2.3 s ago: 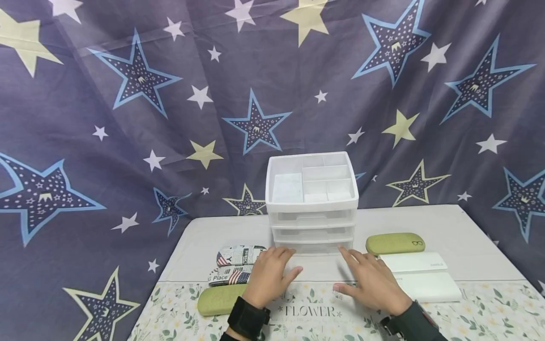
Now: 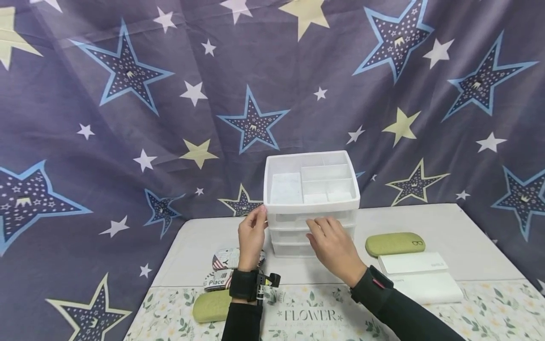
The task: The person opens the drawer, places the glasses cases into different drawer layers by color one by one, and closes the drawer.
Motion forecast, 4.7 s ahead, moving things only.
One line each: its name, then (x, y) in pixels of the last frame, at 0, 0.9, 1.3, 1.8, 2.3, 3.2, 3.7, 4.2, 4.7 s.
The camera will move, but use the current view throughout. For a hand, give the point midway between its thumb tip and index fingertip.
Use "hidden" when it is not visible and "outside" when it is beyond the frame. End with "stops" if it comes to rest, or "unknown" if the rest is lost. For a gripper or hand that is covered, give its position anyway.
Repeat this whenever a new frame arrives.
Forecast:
clear plastic drawer: (302, 219) (305, 216) (305, 216) (306, 217) (306, 218) (308, 220) (308, 222) (308, 224) (312, 228)
right hand: (297, 227) (295, 215) (293, 213) (294, 215) (295, 214) (295, 221) (296, 225) stops

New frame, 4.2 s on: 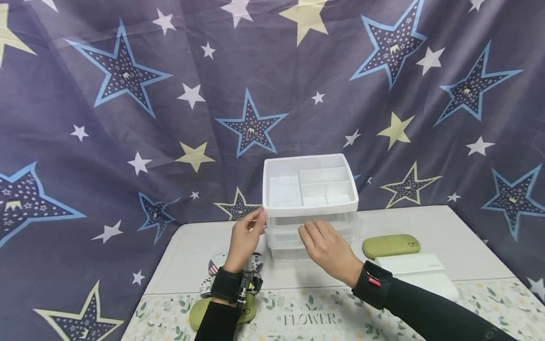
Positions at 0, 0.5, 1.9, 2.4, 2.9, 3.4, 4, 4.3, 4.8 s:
clear plastic drawer: (308, 226) (312, 229) (314, 235) (315, 239) (317, 242) (318, 245) stops
right hand: (295, 228) (296, 231) (298, 242) (300, 249) (301, 253) (301, 256) (301, 261) (299, 271) (306, 301)

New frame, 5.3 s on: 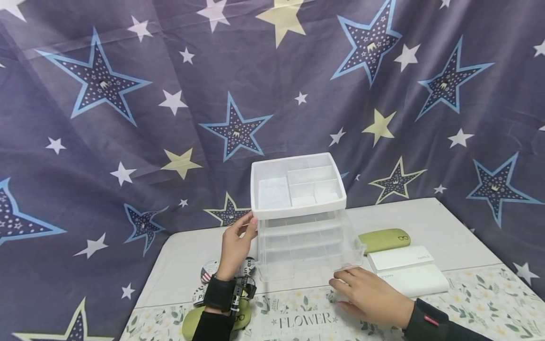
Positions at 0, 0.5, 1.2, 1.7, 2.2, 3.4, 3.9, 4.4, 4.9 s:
white glasses case: (414, 279) (414, 279) (414, 279) (414, 279) (412, 280) (417, 269) (416, 250) (408, 229) (401, 213)
right hand: (322, 293) (344, 280) (365, 279) (376, 285) (391, 284) (400, 273) (398, 253) (393, 231) (386, 216)

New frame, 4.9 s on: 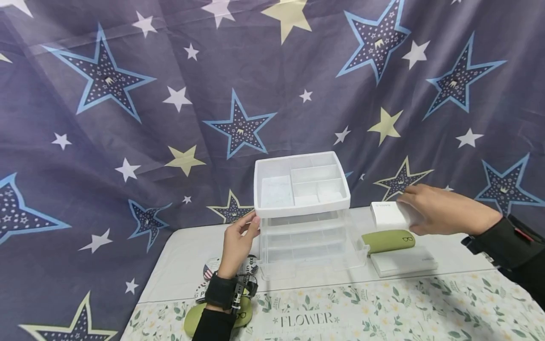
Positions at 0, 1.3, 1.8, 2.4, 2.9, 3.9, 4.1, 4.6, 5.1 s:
white glasses case: (407, 215) (378, 207) (361, 209) (335, 217) (317, 222) (315, 230) (315, 233) (315, 238) (316, 240)
right hand: (391, 216) (364, 209) (347, 211) (323, 218) (306, 223) (305, 232) (304, 234) (306, 238) (308, 242)

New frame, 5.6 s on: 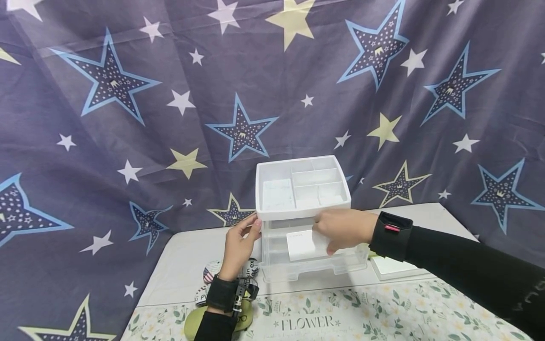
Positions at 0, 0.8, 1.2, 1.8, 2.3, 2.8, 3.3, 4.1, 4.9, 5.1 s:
white glasses case: (318, 242) (318, 243) (318, 242) (318, 238) (317, 233) stops
right hand: (315, 244) (328, 245) (330, 244) (327, 241) (324, 236) (324, 232) (323, 230) (325, 224) (373, 226) (380, 232)

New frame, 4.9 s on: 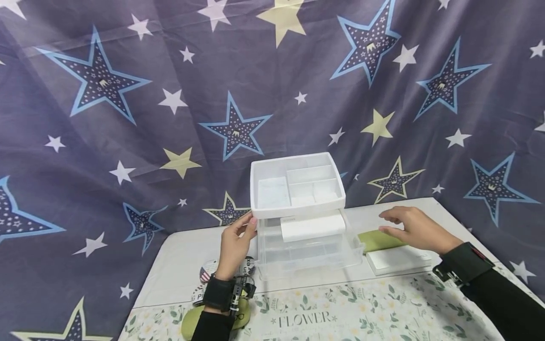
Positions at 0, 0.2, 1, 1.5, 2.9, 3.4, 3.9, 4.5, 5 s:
white glasses case: (399, 260) (399, 260) (399, 260) (399, 259) (401, 266) (399, 257) (398, 238) (394, 219) (389, 205)
right hand: (367, 222) (374, 228) (380, 256) (377, 260) (380, 268) (379, 257) (379, 242) (375, 221) (370, 210)

